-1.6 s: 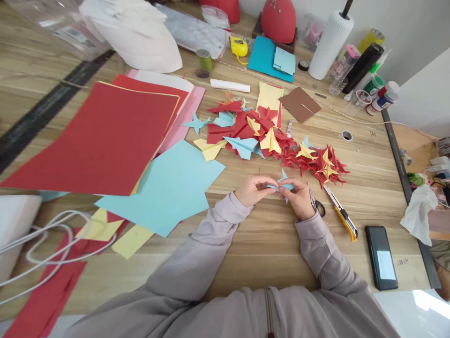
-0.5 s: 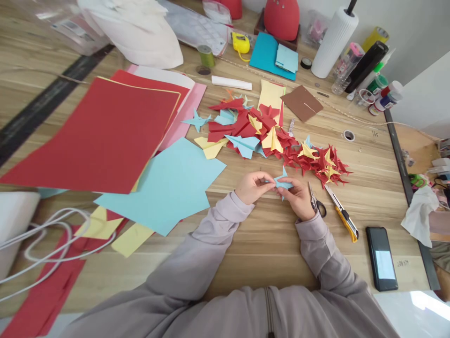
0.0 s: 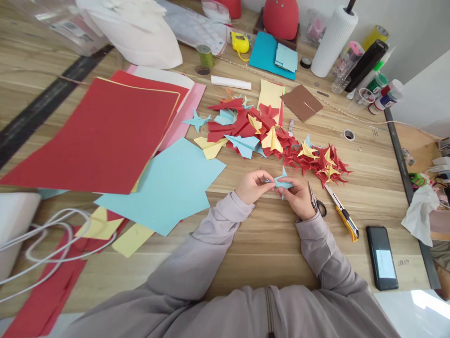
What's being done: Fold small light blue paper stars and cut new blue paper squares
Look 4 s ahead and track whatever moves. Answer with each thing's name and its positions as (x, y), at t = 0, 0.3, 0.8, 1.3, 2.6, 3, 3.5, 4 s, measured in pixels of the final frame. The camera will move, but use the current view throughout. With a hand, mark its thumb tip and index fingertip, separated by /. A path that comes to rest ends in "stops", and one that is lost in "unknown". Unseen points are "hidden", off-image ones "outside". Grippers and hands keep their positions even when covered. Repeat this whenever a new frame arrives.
left hand: (280, 185)/(274, 183) (280, 185)/(273, 183) (278, 184)/(273, 178) (280, 188)/(276, 177) (280, 188)/(276, 176) (280, 188)/(279, 178) stops

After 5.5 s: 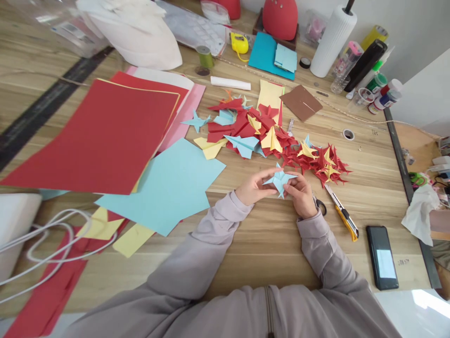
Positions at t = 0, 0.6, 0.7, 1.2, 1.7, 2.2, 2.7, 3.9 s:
left hand: (280, 192)/(283, 170) (281, 188)/(280, 187) (281, 188)/(280, 186) (278, 182)/(279, 180) stops
right hand: (284, 185)/(285, 175) (281, 189)/(282, 175) (281, 189)/(283, 175) (277, 190)/(279, 186) (282, 185)/(282, 184) stops

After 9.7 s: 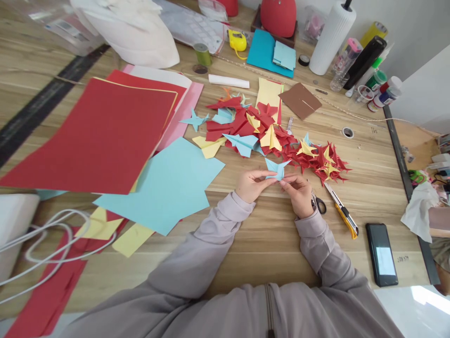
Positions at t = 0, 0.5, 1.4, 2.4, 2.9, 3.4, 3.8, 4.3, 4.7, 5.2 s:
left hand: (279, 180)/(278, 174) (279, 180)/(277, 175) (280, 180)/(277, 176) (279, 179)/(276, 175) (281, 182)/(269, 180) (278, 179)/(266, 175) (283, 188)/(272, 168) (282, 184)/(277, 174) (281, 185)/(278, 160) (280, 184)/(277, 170)
right hand: (281, 183)/(281, 182) (281, 182)/(283, 182) (282, 180)/(284, 181) (282, 179)/(287, 180) (280, 181)/(288, 180) (286, 179)/(286, 173) (279, 187)/(283, 181) stops

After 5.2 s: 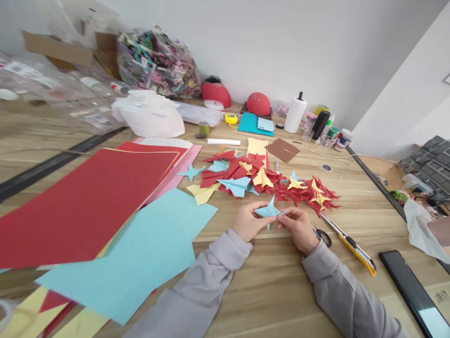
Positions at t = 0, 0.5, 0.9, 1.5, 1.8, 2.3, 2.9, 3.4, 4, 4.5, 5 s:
left hand: (277, 218)/(273, 205) (279, 218)/(275, 205) (277, 215)/(273, 200) (279, 220)/(275, 202) (278, 217)/(274, 201) (280, 216)/(274, 201) (279, 216)/(275, 204) (280, 222)/(282, 210) (277, 214)/(276, 208) (276, 211)/(274, 208) (277, 210)/(273, 198)
right hand: (277, 217)/(278, 216) (279, 213)/(278, 219) (279, 213)/(282, 214) (277, 215)/(277, 222) (280, 212)/(279, 219) (282, 209)/(280, 216) (281, 211)/(279, 219) (285, 208)/(285, 216) (279, 212)/(281, 209) (278, 212)/(278, 216) (272, 219)/(276, 211)

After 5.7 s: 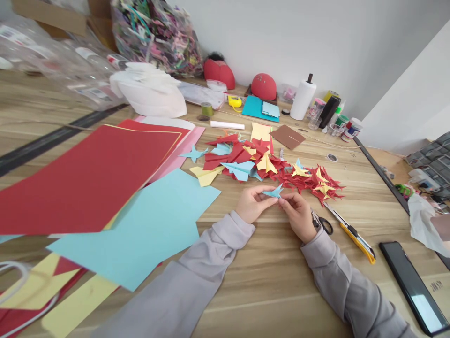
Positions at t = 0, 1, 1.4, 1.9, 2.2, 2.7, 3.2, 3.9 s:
light blue paper star: (275, 193) (277, 193) (280, 197) (280, 197) (281, 198) (282, 201) stops

